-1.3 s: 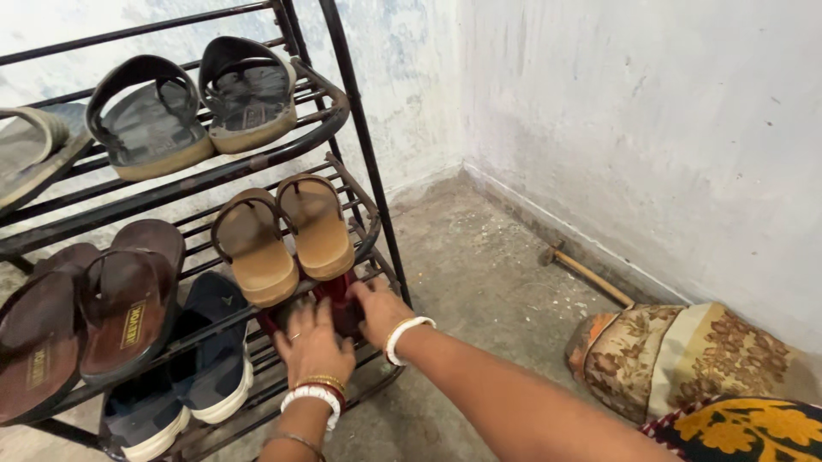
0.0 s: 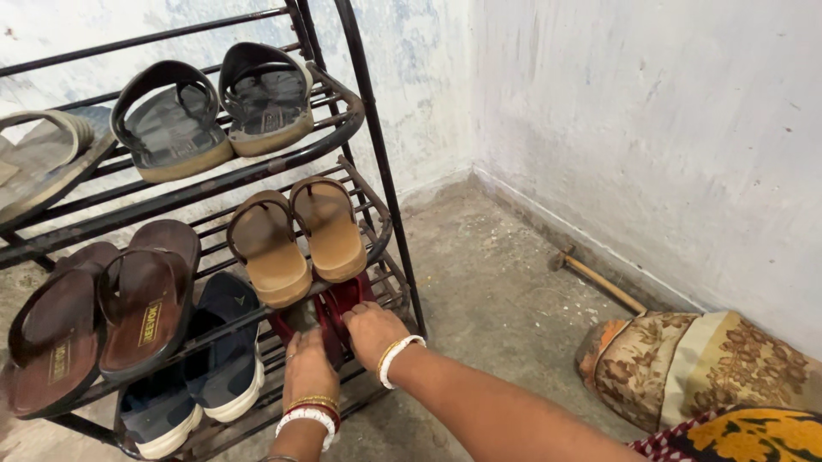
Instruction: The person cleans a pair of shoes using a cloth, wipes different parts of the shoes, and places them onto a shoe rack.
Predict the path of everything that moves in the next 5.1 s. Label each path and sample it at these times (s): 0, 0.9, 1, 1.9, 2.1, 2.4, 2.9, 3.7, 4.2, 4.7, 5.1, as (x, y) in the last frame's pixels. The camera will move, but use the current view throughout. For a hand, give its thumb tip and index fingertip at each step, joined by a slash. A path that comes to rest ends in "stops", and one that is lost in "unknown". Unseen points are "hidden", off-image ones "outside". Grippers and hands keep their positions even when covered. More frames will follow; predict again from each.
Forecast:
red slip-on shoe: (302, 327) (280, 336) stops
red slip-on shoe: (349, 303) (333, 321) stops
navy sneaker with white sole: (159, 411) (118, 421) (113, 421) (106, 409) (101, 407) (106, 409) (112, 408) (122, 408) (103, 410) (92, 401) (95, 406)
navy sneaker with white sole: (226, 349) (203, 337) (209, 338) (212, 344) (221, 349) (221, 351) (214, 351) (208, 355) stops
left hand: (319, 358)/(317, 328) (207, 402)/(188, 363) (189, 408)/(174, 368) (172, 423)/(146, 381) (149, 429)/(126, 386) (153, 443)/(138, 403) (168, 436)/(138, 402) (175, 439)/(149, 407) (170, 435)/(120, 404) (156, 426)/(120, 392) (154, 441)/(121, 404)
right hand: (357, 337)/(352, 324) (213, 402)/(200, 361) (200, 410)/(187, 371) (165, 416)/(158, 388) (146, 433)/(132, 387) (154, 445)/(142, 406) (179, 419)/(177, 363) (182, 441)/(177, 392) (176, 452)/(173, 414) (145, 430)/(130, 393) (144, 448)/(126, 403)

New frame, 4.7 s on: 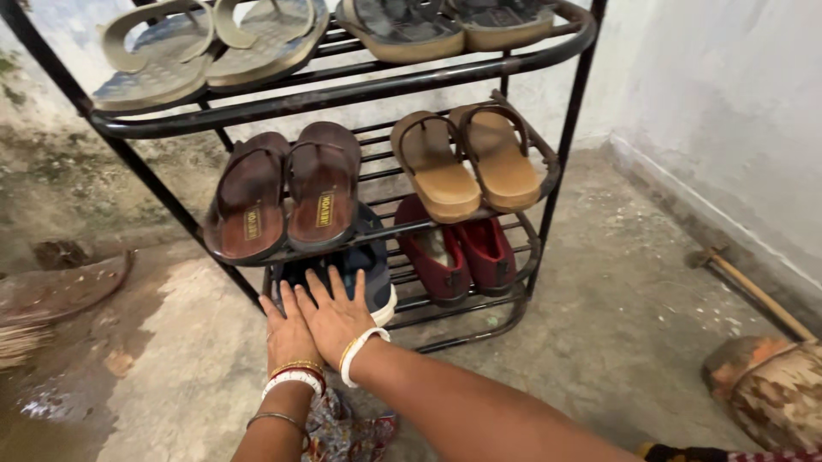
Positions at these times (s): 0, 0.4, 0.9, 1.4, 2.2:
navy sneaker with white sole: (295, 278) (293, 284) (293, 357) stops
dark brown thong sandal: (250, 200) (250, 200) (237, 206) (236, 215) (234, 218)
left hand: (307, 319)/(282, 282) (302, 332)/(279, 292) (261, 288)/(249, 273) (296, 280)/(266, 239) (308, 281)/(292, 231)
right hand: (310, 319)/(299, 284) (306, 334)/(293, 292) (287, 294)/(269, 271) (298, 285)/(297, 234) (323, 272)/(304, 224)

